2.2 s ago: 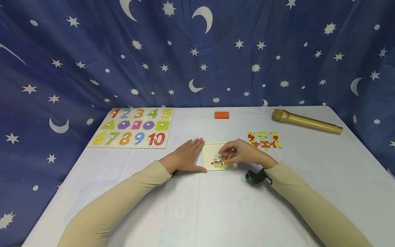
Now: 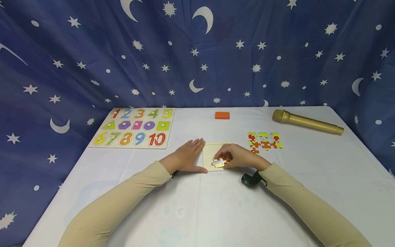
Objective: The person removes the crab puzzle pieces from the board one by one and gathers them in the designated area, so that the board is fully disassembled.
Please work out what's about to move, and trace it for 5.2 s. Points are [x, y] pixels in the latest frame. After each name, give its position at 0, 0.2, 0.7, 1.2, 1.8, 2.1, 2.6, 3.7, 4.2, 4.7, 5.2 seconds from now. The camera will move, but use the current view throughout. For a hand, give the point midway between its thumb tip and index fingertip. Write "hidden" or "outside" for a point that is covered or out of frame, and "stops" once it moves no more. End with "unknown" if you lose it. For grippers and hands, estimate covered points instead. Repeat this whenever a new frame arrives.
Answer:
rainbow-striped crab puzzle edge piece: [218, 163] [219, 163] [219, 162] [234, 156] [269, 148] [270, 152] stops
right hand: [218, 164] [218, 164] [219, 163] [235, 158] [269, 150] [271, 153] [269, 154] [271, 156] [249, 154] [230, 161] [226, 162]

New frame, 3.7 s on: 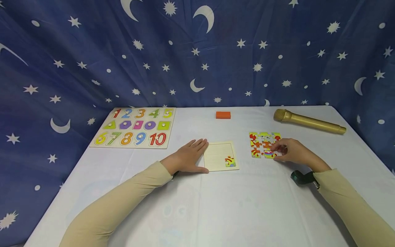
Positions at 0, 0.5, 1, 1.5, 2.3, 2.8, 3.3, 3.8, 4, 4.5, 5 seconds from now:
yellow-green crab puzzle corner piece with red legs: [230, 162] [230, 162] [230, 162] [228, 163] [227, 162] [227, 162] [229, 159] [248, 152] [262, 148] [285, 149] [283, 154]
right hand: [272, 156] [250, 154] [231, 161] [227, 162] [225, 163] [225, 162] [228, 160] [246, 153] [260, 149] [284, 151] [282, 154]

